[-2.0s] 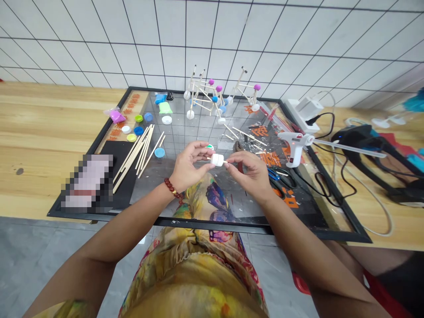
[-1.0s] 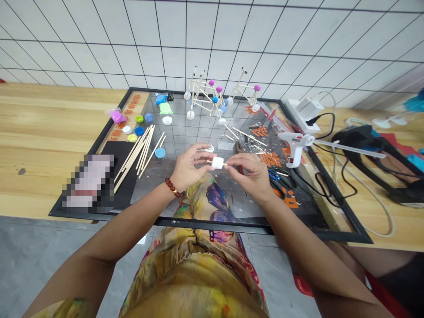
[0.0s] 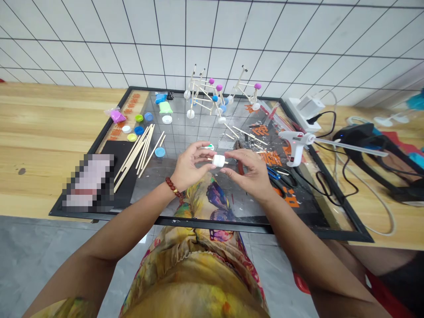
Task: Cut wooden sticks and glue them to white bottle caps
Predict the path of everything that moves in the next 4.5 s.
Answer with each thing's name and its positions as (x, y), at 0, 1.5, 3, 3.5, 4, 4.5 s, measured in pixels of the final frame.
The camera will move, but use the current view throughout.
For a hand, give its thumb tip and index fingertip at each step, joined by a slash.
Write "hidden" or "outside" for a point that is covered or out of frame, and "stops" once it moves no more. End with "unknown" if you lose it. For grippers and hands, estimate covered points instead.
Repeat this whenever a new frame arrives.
white bottle cap with short stick: (217, 160) (215, 158) (218, 160) (217, 162) (217, 159) (234, 144)
white bottle cap with short stick: (222, 161) (220, 158) (223, 160) (222, 162) (222, 160) (239, 147)
left hand: (217, 167)/(210, 145) (217, 161)/(208, 148) (220, 165)/(215, 155) (219, 165)/(216, 157) (220, 162)/(215, 157) (208, 152)/(206, 148)
right hand: (219, 169)/(222, 157) (221, 168)/(224, 152) (226, 161)/(225, 160) (220, 168)/(220, 161) (222, 166)/(222, 156) (243, 152)/(240, 157)

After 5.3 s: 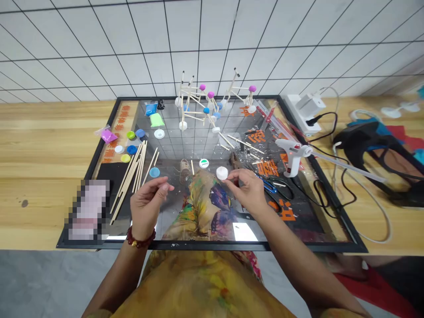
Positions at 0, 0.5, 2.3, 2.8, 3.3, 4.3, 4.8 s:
white bottle cap with short stick: (221, 172) (228, 161) (228, 161) (228, 161) (223, 167) (209, 178) (209, 180)
white bottle cap with short stick: (223, 174) (232, 161) (232, 161) (232, 161) (228, 168) (213, 180) (213, 181)
left hand: (169, 186)/(167, 179) (184, 195)/(180, 187) (200, 171)/(192, 162) (193, 163)/(183, 148) (206, 169)/(203, 160) (209, 177)/(211, 179) (184, 160)/(185, 160)
right hand: (224, 180)/(227, 181) (252, 173)/(260, 176) unknown

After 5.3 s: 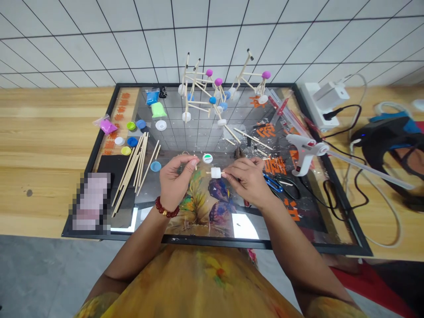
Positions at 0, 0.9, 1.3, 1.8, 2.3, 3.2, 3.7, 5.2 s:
white bottle cap with short stick: (214, 173) (199, 156) (176, 145) (185, 150) (194, 157) (198, 161) (206, 167) (178, 163)
white bottle cap with short stick: (219, 173) (204, 154) (180, 143) (191, 147) (199, 156) (203, 160) (211, 168) (183, 160)
left hand: (196, 160)/(197, 160) (193, 160)/(196, 160) (171, 148)/(172, 150) (181, 155)/(180, 153) (189, 158)/(190, 158) (193, 160)/(195, 159) (209, 174)/(209, 157) (228, 202)/(246, 194)
right hand: (224, 173)/(223, 175) (241, 162)/(238, 166) (226, 171)/(228, 172) (222, 184)/(211, 186) (357, 208)/(366, 200) (207, 172)/(208, 158) (212, 174)/(212, 167) (223, 220)/(219, 225)

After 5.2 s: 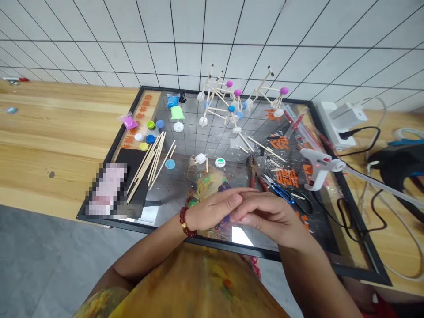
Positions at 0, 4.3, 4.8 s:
left hand: (246, 200)/(261, 197) (187, 159)/(218, 167) (233, 203)/(241, 193)

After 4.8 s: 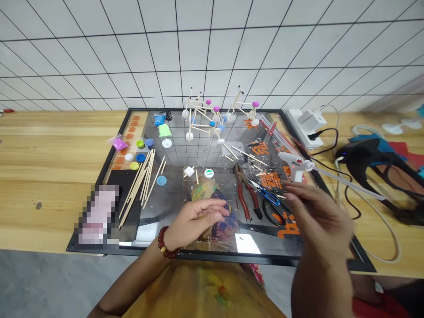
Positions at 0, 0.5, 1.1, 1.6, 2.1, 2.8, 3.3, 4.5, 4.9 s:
left hand: (222, 214)/(229, 202) (197, 175)/(200, 163) (195, 177)/(195, 161) (193, 177)/(187, 155) (192, 176)/(182, 152) (188, 175)/(183, 153) (191, 177)/(186, 154) unknown
right hand: (280, 198)/(280, 191) (210, 188)/(206, 187) (209, 181)/(212, 163) (212, 177)/(213, 162) (208, 176)/(210, 161) (198, 182)/(200, 176) (199, 179)/(201, 174) (264, 160)/(259, 156) (284, 150)/(279, 152)

